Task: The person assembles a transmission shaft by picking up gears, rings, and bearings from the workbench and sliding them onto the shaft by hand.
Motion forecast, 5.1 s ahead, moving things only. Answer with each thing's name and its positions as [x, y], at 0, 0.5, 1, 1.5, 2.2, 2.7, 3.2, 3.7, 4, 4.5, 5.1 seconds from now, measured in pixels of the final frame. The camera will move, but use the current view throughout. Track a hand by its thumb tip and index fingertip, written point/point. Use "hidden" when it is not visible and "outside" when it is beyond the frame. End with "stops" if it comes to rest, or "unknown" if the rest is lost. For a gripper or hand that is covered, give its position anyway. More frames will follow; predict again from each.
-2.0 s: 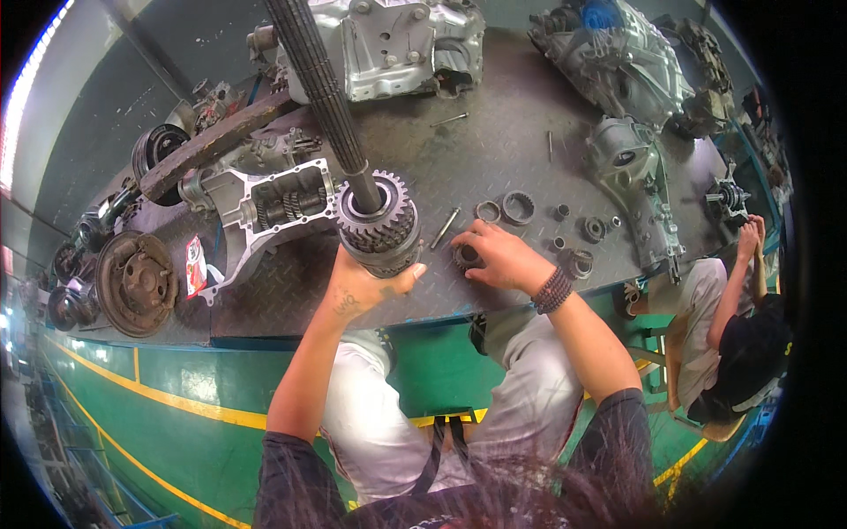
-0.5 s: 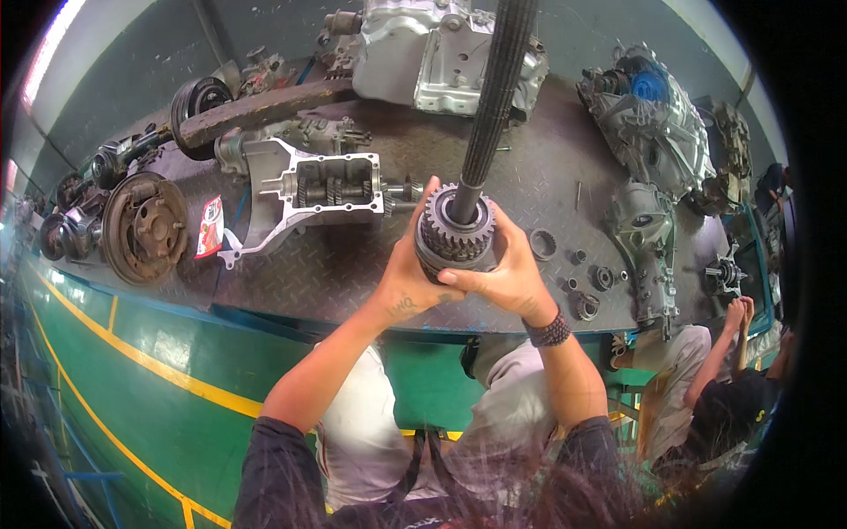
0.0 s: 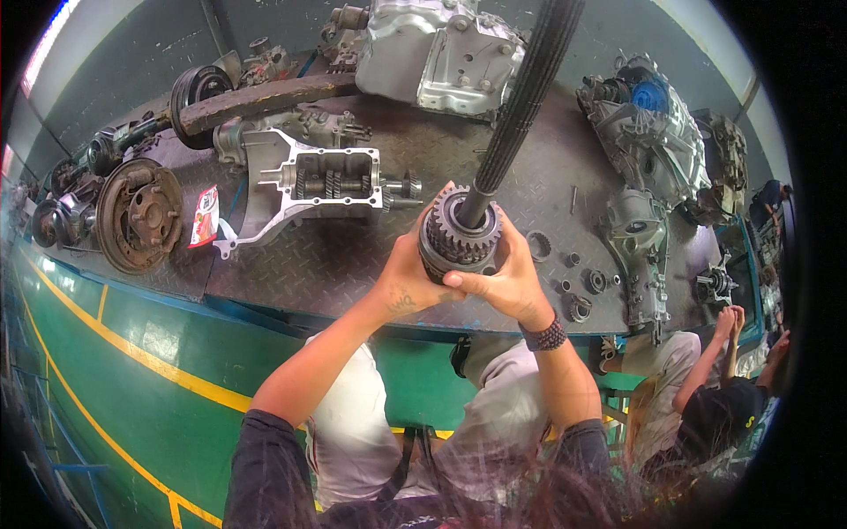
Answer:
long splined transmission shaft: [490, 172] [505, 182] [502, 160] [476, 161] [392, 148] [395, 154] [387, 160] [387, 160] [392, 162] [448, 170] [481, 172]
large helical gear: [466, 222] [475, 229] [473, 213] [542, 55] [601, 226] [607, 312] [599, 304] [607, 305] [601, 305] [612, 311] [612, 311]
wide synchronizer sleeve ring: [458, 251] [462, 257] [455, 242] [453, 230] [404, 213] [414, 218] [410, 220] [408, 221] [414, 221] [439, 227] [461, 226]
dark splined synchronizer hub: hidden hidden hidden [456, 220] [402, 204] [410, 207] [407, 210] [404, 210] [411, 212] [441, 220] [461, 220]
left hand: [466, 292]/[442, 186] [477, 290]/[445, 183] [481, 273]/[432, 175] [480, 258]/[452, 196] [429, 242]/[412, 202] [447, 244]/[431, 210] [442, 250]/[430, 207] [444, 246]/[429, 215] [446, 248]/[433, 215] [469, 259]/[446, 212] [478, 261]/[439, 183]
right hand: [443, 279]/[456, 198] [447, 271]/[471, 180] [434, 234]/[452, 179] [476, 85]/[485, 25] [574, 228]/[581, 195] [596, 314]/[608, 295] [588, 303]/[611, 292] [606, 297]/[615, 288] [591, 307]/[610, 290] [514, 281]/[550, 203] [438, 246]/[452, 180]

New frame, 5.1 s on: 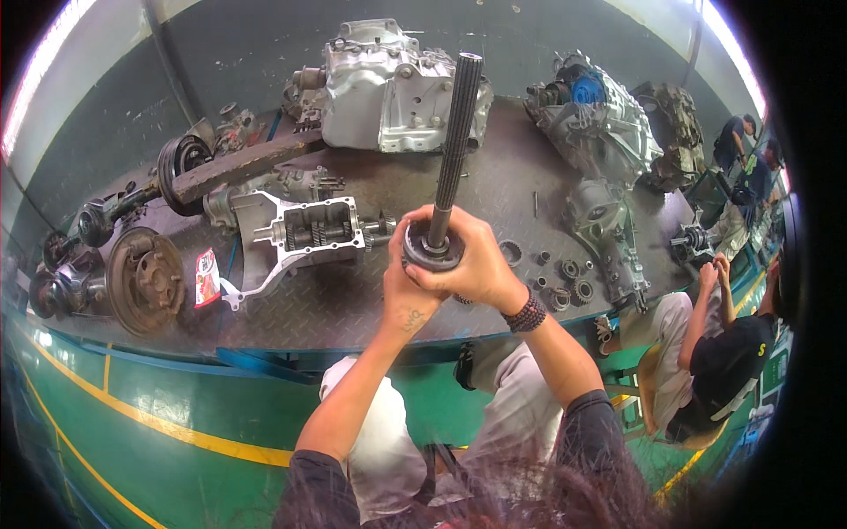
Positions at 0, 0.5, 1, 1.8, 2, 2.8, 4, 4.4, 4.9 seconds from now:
long splined transmission shaft: [445, 198] [447, 202] [443, 204] [443, 203] [416, 205] [425, 205] [414, 212] [411, 219] [387, 212]
wide synchronizer sleeve ring: [434, 246] [552, 41] [479, 218] stops
dark splined synchronizer hub: [435, 242] [433, 248] [436, 252] hidden hidden hidden [524, 224] stops
helical gear with brass-toned toothed rim: hidden [433, 268] [432, 271] [435, 259] [422, 261] [421, 259] hidden [508, 194] [503, 200]
left hand: [456, 274]/[411, 215] [460, 274]/[417, 212] [457, 280]/[413, 216] [453, 279]/[415, 218] [449, 278]/[416, 224] [449, 279]/[404, 212] [447, 273]/[408, 218] [442, 276]/[406, 225] [438, 273]/[404, 226]
right hand: [418, 266]/[420, 210] [555, 11]/outside [464, 228]/[480, 200] [447, 34]/[431, 13] outside [474, 227]/[471, 184] [492, 47]/[491, 26] [492, 200]/[510, 179] [498, 207]/[502, 186]

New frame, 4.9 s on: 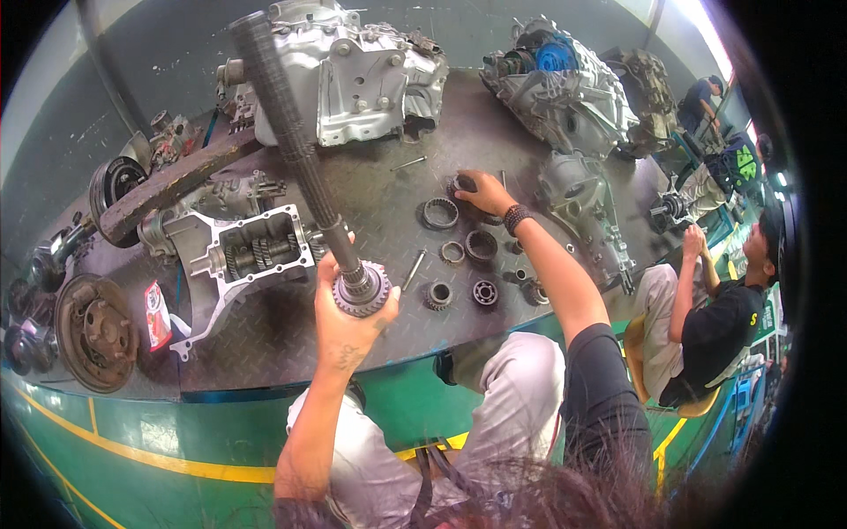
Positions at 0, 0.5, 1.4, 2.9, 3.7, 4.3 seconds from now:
small steel gear: [439, 295] [439, 295] [439, 295] [435, 288] [448, 258] [465, 250]
right hand: [458, 190]/[461, 167] [479, 241]/[484, 205] [530, 284]/[534, 260] [436, 296]/[417, 275] [460, 238]/[423, 232] [445, 262]/[445, 218]

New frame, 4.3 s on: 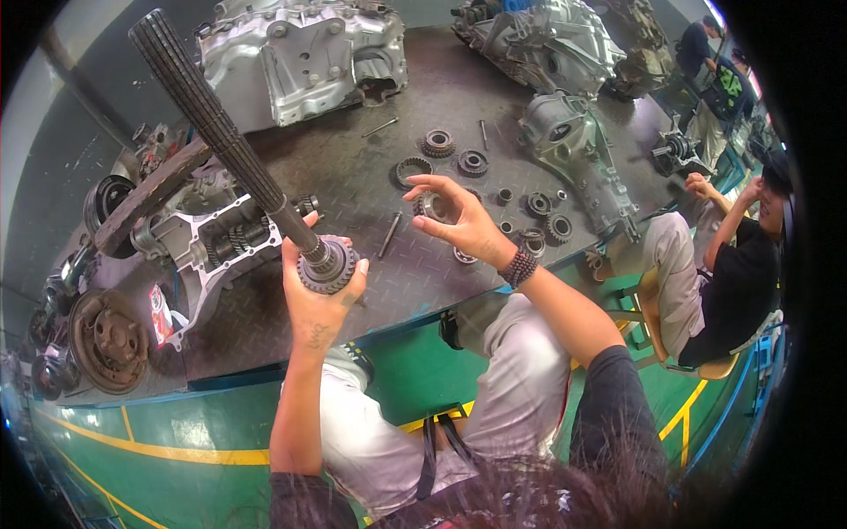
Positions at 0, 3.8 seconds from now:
left hand: [364, 262]/[316, 214] [123, 236]/[141, 140]
right hand: [416, 223]/[412, 177] [159, 230]/[165, 217]

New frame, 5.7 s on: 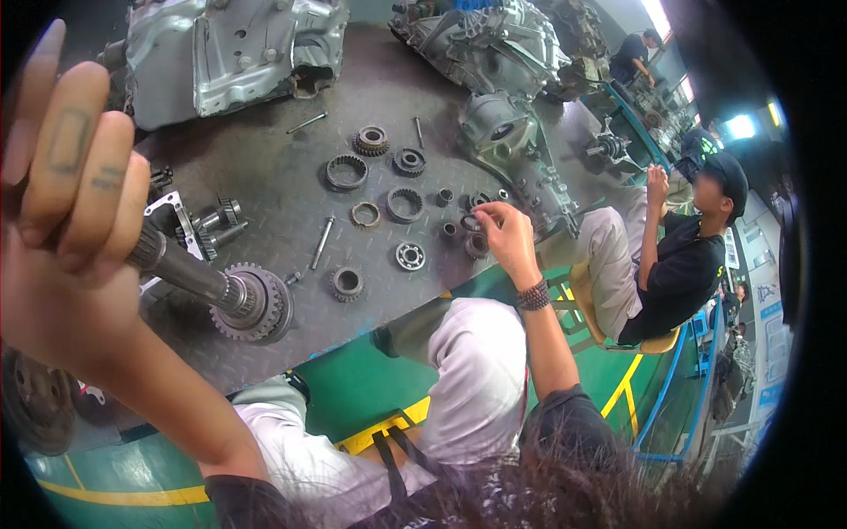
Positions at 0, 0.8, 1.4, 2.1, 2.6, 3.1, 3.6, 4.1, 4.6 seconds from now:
long splined transmission shaft: [179, 264] [176, 258] [175, 263] [150, 246] [142, 261] [169, 261] [191, 266] [191, 278] [193, 282]
small steel gear: [347, 283] [347, 283] [347, 283] [347, 283] [347, 283] [347, 283] [347, 283] [347, 283] [325, 271]
thin dark metal ring: [472, 221] [448, 183] stops
left hand: [44, 175]/[38, 130] [7, 166]/[52, 73] [19, 120]/[73, 38] unknown
right hand: [478, 210]/[478, 208] [463, 261]/[466, 231] [474, 234]/[475, 224] [361, 149]/[360, 127] [367, 147]/[365, 129] [375, 131]/[381, 110] [402, 199]/[394, 171] [385, 226]/[371, 189] [349, 310]/[320, 278]

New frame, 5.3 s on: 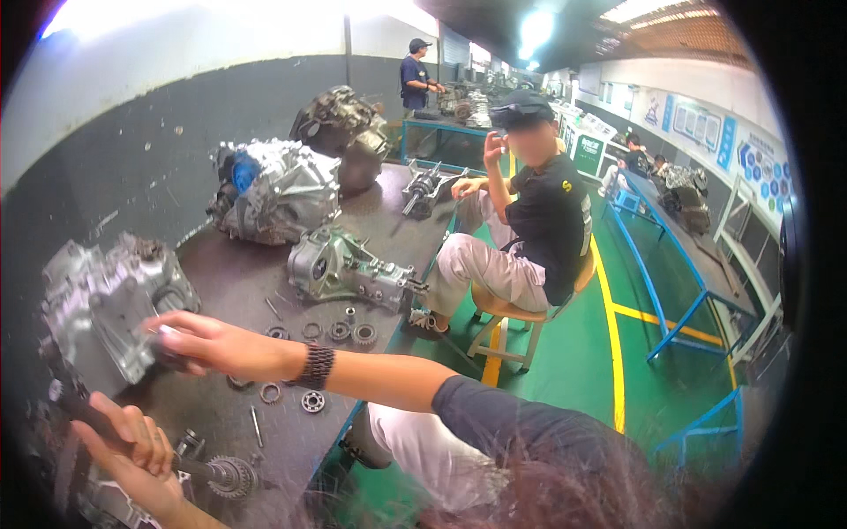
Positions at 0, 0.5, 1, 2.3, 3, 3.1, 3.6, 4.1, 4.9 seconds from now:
long splined transmission shaft: [183, 464] [180, 441] [168, 440] [161, 435] [167, 438] [168, 442] [158, 445] [153, 451] [175, 429]
small steel gear: [168, 349] [45, 351] [79, 388] [185, 473] [201, 476] [200, 477] [181, 485] [178, 492] [198, 478]
left hand: [69, 415]/[120, 433] [85, 380]/[120, 389] [85, 407]/[114, 387] [229, 444]/[169, 426] [248, 460]/[199, 435] [246, 466]/[204, 437] [176, 468]/[166, 439] [173, 471]/[174, 450] [249, 452]/[206, 438]
right hand: [164, 335]/[146, 335] [41, 380]/[37, 335] [103, 420]/[55, 353] [50, 357]/[60, 347] [48, 356]/[55, 343] [47, 354]/[53, 341] [50, 346]/[51, 323] [46, 355]/[41, 343] [27, 307]/[40, 311]

